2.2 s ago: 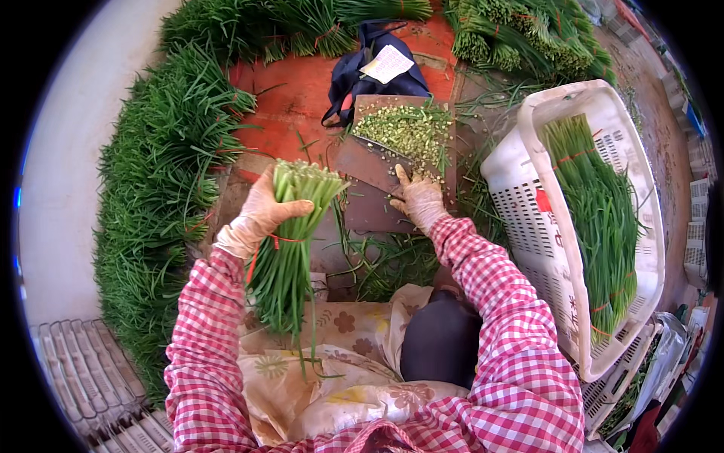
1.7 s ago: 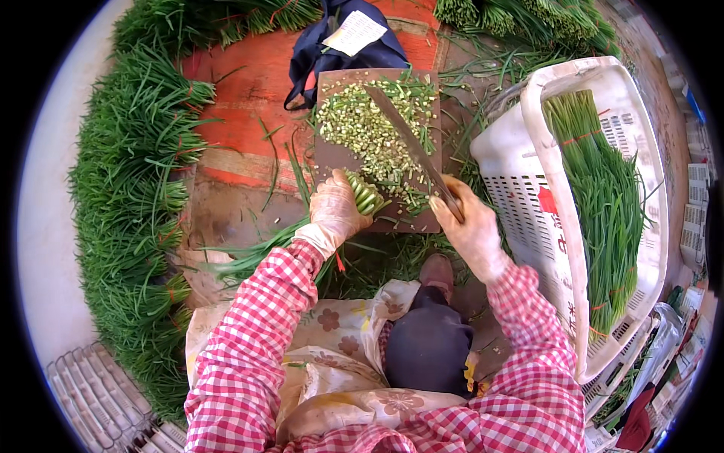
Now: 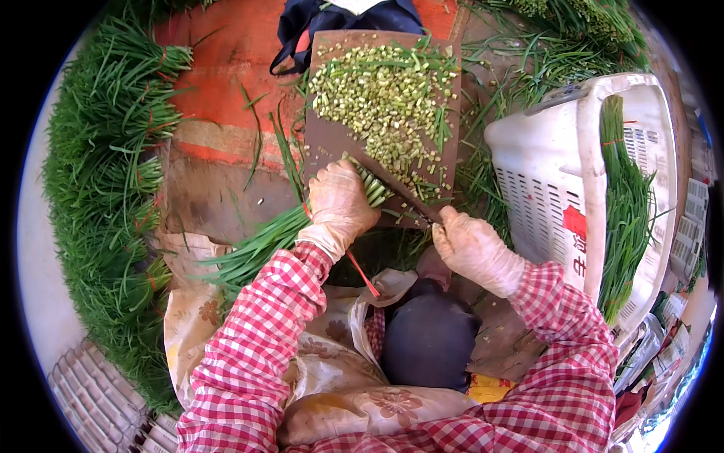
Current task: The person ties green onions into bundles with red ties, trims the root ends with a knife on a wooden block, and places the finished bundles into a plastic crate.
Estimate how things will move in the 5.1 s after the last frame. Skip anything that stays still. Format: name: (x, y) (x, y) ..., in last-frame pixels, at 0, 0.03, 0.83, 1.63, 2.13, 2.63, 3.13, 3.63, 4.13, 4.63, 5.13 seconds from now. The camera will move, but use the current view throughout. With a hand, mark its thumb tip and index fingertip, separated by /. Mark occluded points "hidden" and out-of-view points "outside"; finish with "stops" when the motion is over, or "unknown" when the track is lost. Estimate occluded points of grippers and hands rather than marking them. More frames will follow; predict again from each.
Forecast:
green onion bundle with red tie: (303, 222) (303, 222) (222, 339) (285, 432) (266, 422) (285, 433) (310, 402) (396, 447) (371, 436) (323, 414) (338, 401)
rusty cleaver knife: (396, 186) (396, 185) outside stops
left hand: (373, 207)/(343, 174) (373, 205)/(343, 172) (314, 383)/(335, 359) outside/(297, 452) (212, 440)/(234, 421) (283, 423)/(281, 387) (268, 398)/(270, 373) (358, 431)/outside (360, 431)/(323, 444) (332, 399)/(281, 423) (335, 391)/(293, 414)
right hand: (435, 227)/(445, 224) (430, 223)/(440, 220) (346, 246)/(359, 209) outside/(291, 422) (347, 444)/(311, 379) outside/(247, 452) (395, 425)/(416, 393) (365, 446)/(348, 444) (341, 421)/(323, 417) unknown

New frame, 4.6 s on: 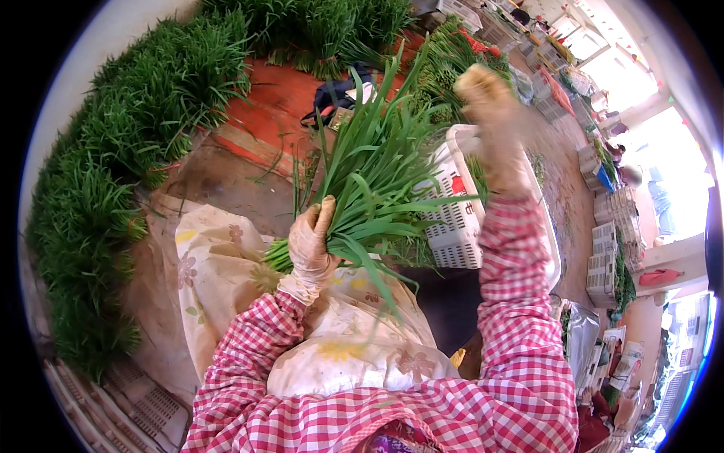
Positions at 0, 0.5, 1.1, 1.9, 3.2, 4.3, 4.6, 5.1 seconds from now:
green onion bundle with red tie: (353, 210) (357, 216) (364, 251) (380, 269) (325, 202) (316, 185) (371, 188) (420, 219)
left hand: (345, 234)/(331, 198) (339, 247)/(332, 209) (344, 282)/(345, 241) (348, 292)/(357, 262) (279, 205)/(293, 200) (287, 192)/(301, 186) (344, 205)/(358, 198) (317, 201)/(366, 215)
right hand: (464, 85)/(463, 85) (410, 229)/(426, 206) (470, 280)/(459, 280) (481, 243)/(467, 261) (455, 135)/(450, 121) (441, 267)/(442, 254) (401, 254)/(415, 214) (426, 238)/(423, 211)

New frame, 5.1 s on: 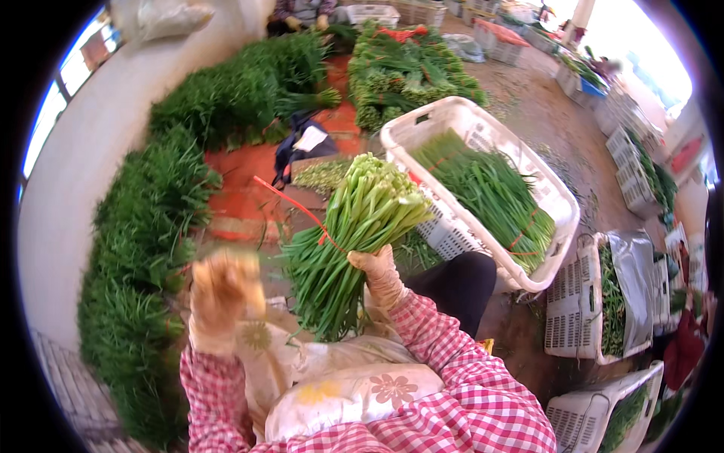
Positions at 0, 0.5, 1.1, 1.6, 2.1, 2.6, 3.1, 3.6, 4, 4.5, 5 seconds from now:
green onion bundle with red tie: (345, 238) (326, 245) (244, 234) (282, 264) (286, 269) (284, 265) (285, 269) (300, 270) (305, 280) (309, 277) (297, 267)
left hand: (206, 267)/(252, 261) (119, 337)/(106, 281) (214, 223)/(227, 207) (273, 244)/(266, 234) (284, 255)/(274, 239) (277, 260)/(272, 241) (275, 262)/(275, 243) (273, 248)/(271, 242) (282, 252)/(281, 247) (288, 257)/(285, 243) (270, 247)/(275, 235)
right hand: (354, 253)/(351, 229) (323, 260)/(319, 232) (299, 266)/(310, 219) (234, 218)/(223, 200) (232, 205)/(242, 210) (275, 113)/(287, 104) (262, 188)/(281, 193) (367, 25)/(368, 21) (275, 231)/(262, 206) (274, 239)/(280, 228) (240, 205)/(246, 201)

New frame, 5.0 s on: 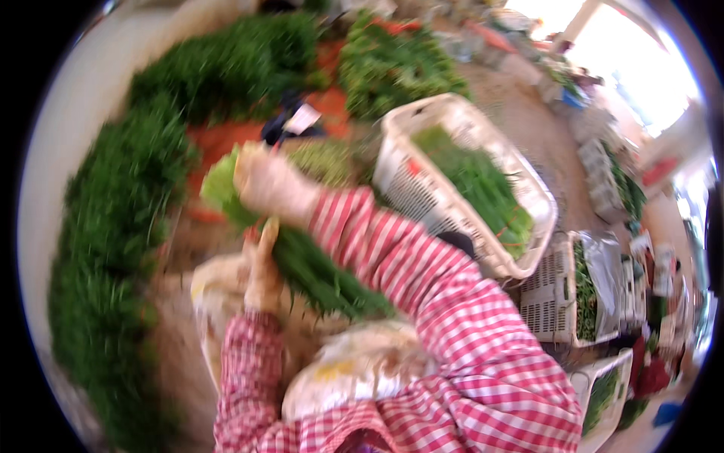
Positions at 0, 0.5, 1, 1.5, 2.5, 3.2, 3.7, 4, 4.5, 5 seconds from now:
green onion bundle with red tie: (296, 251) (253, 246) (180, 293) (167, 308) (177, 319) (179, 304) (179, 303) (182, 307) (178, 305) (175, 317)
left hand: (270, 230)/(271, 218) (200, 238)/(211, 222) (126, 226)/(138, 197) (118, 240)/(117, 231) (118, 251)/(119, 243) (127, 241)/(129, 227) (127, 254)/(127, 235) (130, 253)/(125, 239) (128, 255)/(127, 237) (121, 256)/(121, 247)
right hand: (243, 181)/(248, 178) (325, 225)/(288, 185) (373, 220)/(373, 204) (268, 380)/(234, 359) (313, 317)/(304, 314) (323, 408)/(309, 397) (281, 351)/(294, 350) (355, 403)/(333, 398) (247, 394)/(249, 384) (272, 325)/(287, 327)

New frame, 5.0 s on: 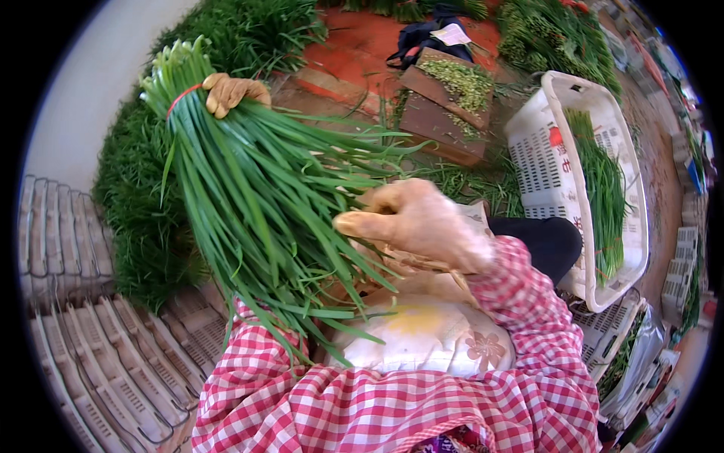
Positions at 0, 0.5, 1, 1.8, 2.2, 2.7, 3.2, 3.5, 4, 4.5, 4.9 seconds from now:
green onion bundle with red tie: (243, 176) (245, 176) (246, 179) (295, 108) (439, 197) (449, 191) (433, 211) (397, 182) (398, 137) (505, 88) (473, 78)
left hand: (201, 95)/(203, 86) (202, 93)/(204, 85) (198, 94)/(200, 87) (224, 76)/(282, 35) (414, 262)/(453, 153) (478, 236)/(476, 152) (467, 238)/(463, 179) (415, 195)/(404, 146) (315, 117)/(373, 49) (438, 17)/outside (484, 9)/outside
right hand: (358, 227)/(372, 235) (414, 168)/(418, 134) (399, 231)/(409, 240) (479, 166)/(479, 140) (583, 105)/(548, 92) (570, 203)/(564, 170) (557, 157)/(553, 161) (597, 139)/(596, 130) (429, 251)/(489, 95) (522, 100)/(569, 37) (601, 203)/(603, 193)

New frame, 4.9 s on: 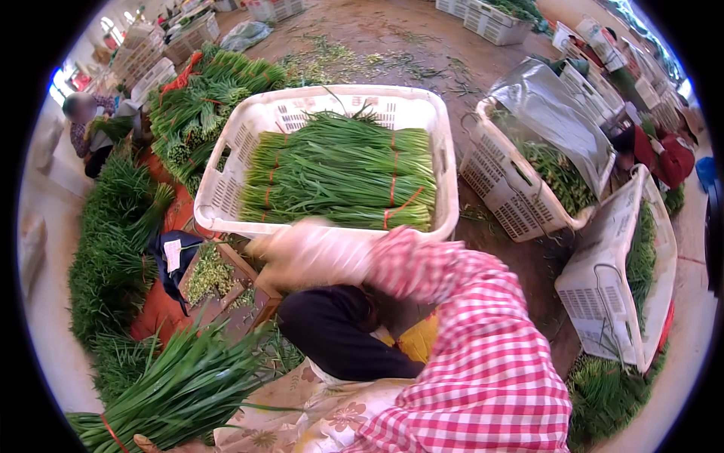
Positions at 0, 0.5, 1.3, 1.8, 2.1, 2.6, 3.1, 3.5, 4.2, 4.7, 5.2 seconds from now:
green onion bundle with red tie: (170, 396) (144, 349) (306, 81) (365, 129) (374, 136) (376, 140) (373, 127) (373, 127) hidden hidden hidden
left hand: (135, 435)/(126, 416) (103, 350)/(86, 348) (325, 84)/(330, 46) (376, 131)/(380, 104) (385, 142)/(386, 121) (386, 145)/(386, 134) (229, 169)/(221, 155) outside outside (375, 447)/(371, 450) outside
right hand: (272, 280)/(270, 256) (384, 126)/(391, 130) (374, 139)/(386, 151) (376, 144)/(382, 150) (378, 143)/(386, 150) (405, 125)/(416, 132) (411, 123)/(424, 126) (409, 129)/(407, 118) (297, 291)/(281, 276) (354, 182)/(343, 154) (311, 206)/(305, 181)

